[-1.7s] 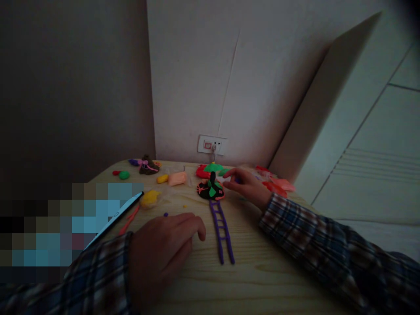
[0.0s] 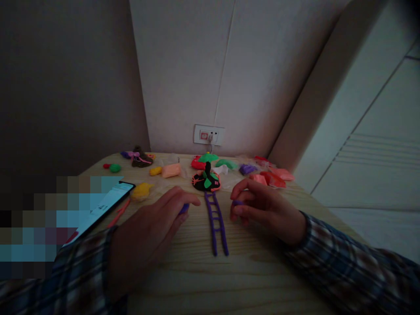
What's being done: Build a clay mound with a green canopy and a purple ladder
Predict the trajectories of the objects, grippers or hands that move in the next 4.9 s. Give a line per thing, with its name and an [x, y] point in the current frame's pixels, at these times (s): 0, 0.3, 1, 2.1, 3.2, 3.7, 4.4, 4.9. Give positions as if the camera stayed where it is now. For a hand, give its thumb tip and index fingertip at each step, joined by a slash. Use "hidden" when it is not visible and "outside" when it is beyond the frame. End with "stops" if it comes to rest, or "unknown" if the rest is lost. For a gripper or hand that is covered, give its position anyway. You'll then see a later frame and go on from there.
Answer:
larger purple clay lump: [184, 209] [185, 220] [186, 216] [186, 213] [191, 220] [186, 221] [191, 226] [191, 228]
smaller purple clay lump: [238, 204] [240, 203] hidden [238, 206] [233, 207] [232, 214] hidden hidden
left hand: [186, 210]/[195, 210] [187, 218]/[194, 226] [191, 217]/[181, 236] [195, 214]/[183, 239] [194, 227]/[205, 226] [193, 224]/[198, 231] [189, 242]/[213, 249] [192, 241]/[213, 244]
right hand: [232, 208]/[235, 200] [231, 209]/[238, 204] [238, 191]/[235, 200] [233, 210]/[234, 213] [231, 212]/[227, 210] [232, 217]/[223, 224] [238, 244]/[226, 256] [239, 239]/[234, 251]

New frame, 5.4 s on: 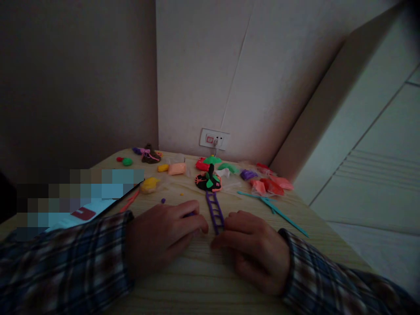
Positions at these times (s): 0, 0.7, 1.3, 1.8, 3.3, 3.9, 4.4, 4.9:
larger purple clay lump: [192, 214] [197, 226] [194, 219] hidden [193, 224] [195, 218] [194, 223] [193, 224]
smaller purple clay lump: hidden hidden [225, 238] hidden [222, 233] [218, 229] [222, 229] [217, 246]
left hand: [195, 229]/[204, 235] [193, 226]/[187, 238] [200, 220]/[204, 229] [196, 217]/[209, 219] [200, 229]/[196, 231] [194, 219]/[205, 225] [198, 224]/[199, 227] [196, 223]/[199, 229]
right hand: [233, 256]/[214, 254] [229, 230]/[216, 233] [214, 250]/[225, 243] [211, 245]/[218, 248] [217, 235]/[215, 236] [220, 232]/[210, 236] [223, 231]/[217, 232] [200, 258]/[204, 265]

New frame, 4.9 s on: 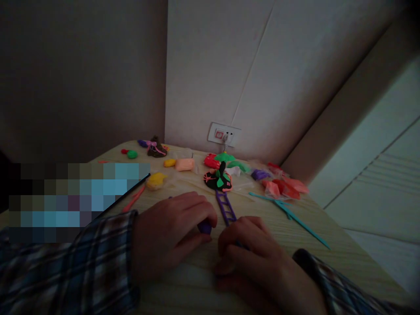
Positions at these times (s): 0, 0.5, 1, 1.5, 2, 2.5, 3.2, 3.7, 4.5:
larger purple clay lump: [205, 227] [203, 226] hidden hidden hidden hidden [197, 237] [204, 227] [202, 212]
smaller purple clay lump: [233, 256] [226, 274] [232, 257] [238, 241] [232, 250] hidden hidden [239, 258] [265, 215]
left hand: [207, 227]/[211, 234] [200, 227]/[214, 235] [190, 228]/[212, 236] [192, 224]/[212, 237] [189, 235]/[210, 244] [199, 230]/[209, 248] [202, 234]/[205, 242] [203, 223]/[211, 237] [213, 219]/[204, 227]
right hand: [212, 268]/[216, 276] [225, 267]/[219, 279] [240, 249]/[229, 258] [243, 241]/[227, 247] [234, 249]/[223, 254] [233, 256]/[220, 266] [232, 257]/[219, 259] [241, 271]/[233, 266] [258, 220]/[255, 220]

